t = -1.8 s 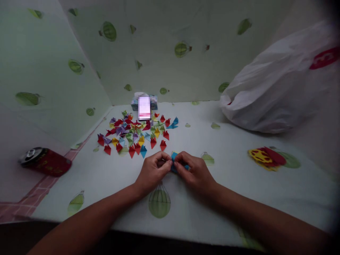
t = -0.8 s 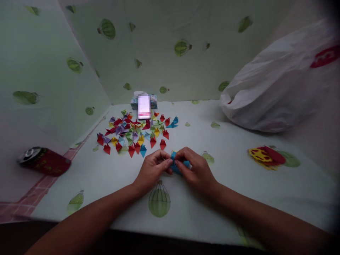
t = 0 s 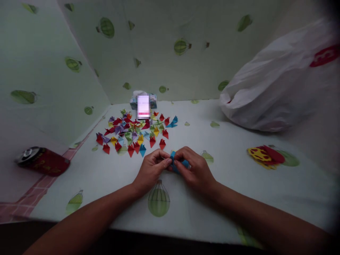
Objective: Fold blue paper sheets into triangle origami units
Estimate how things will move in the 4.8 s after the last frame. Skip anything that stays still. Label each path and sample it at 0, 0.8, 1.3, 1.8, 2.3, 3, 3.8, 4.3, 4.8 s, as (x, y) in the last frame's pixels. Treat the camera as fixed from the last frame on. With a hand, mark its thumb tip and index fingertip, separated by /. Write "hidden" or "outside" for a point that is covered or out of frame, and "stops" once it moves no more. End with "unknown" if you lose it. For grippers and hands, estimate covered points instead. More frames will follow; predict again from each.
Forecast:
right hand: (177, 160)/(177, 165) (176, 159)/(177, 165) (176, 159)/(179, 166) (177, 161)/(181, 168) (175, 164)/(178, 163) (174, 153)/(181, 169) (170, 166)/(178, 177) stops

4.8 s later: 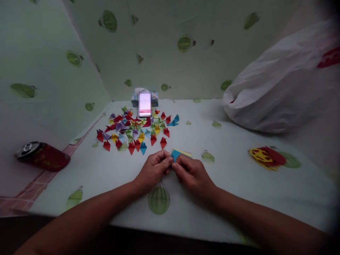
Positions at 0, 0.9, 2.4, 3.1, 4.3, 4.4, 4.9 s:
blue folded paper: (176, 156) (177, 162) (178, 163) (177, 161) stops
left hand: (175, 156)/(170, 165) (177, 156)/(174, 159) stops
right hand: (173, 164)/(179, 175) (179, 158)/(177, 156) (180, 156)/(178, 161) (180, 158)/(178, 164) (179, 158)/(178, 166) (180, 158)/(179, 164) (179, 157)/(176, 160)

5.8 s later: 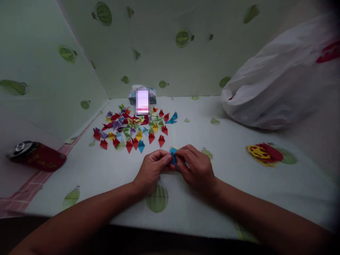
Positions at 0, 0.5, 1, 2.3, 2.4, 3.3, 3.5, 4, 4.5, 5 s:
right hand: (178, 155)/(174, 158) (176, 156)/(174, 157) (176, 158)/(177, 162) (172, 159)/(175, 163) (172, 159)/(176, 163) (172, 158)/(175, 162) (173, 156)/(175, 163) (173, 159)/(175, 164) stops

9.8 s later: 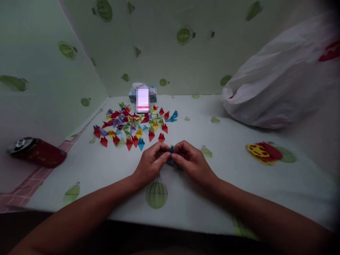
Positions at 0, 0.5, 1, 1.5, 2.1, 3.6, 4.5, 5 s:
blue folded paper: (172, 154) (173, 156) (173, 157) (173, 156) (172, 156) (176, 158) stops

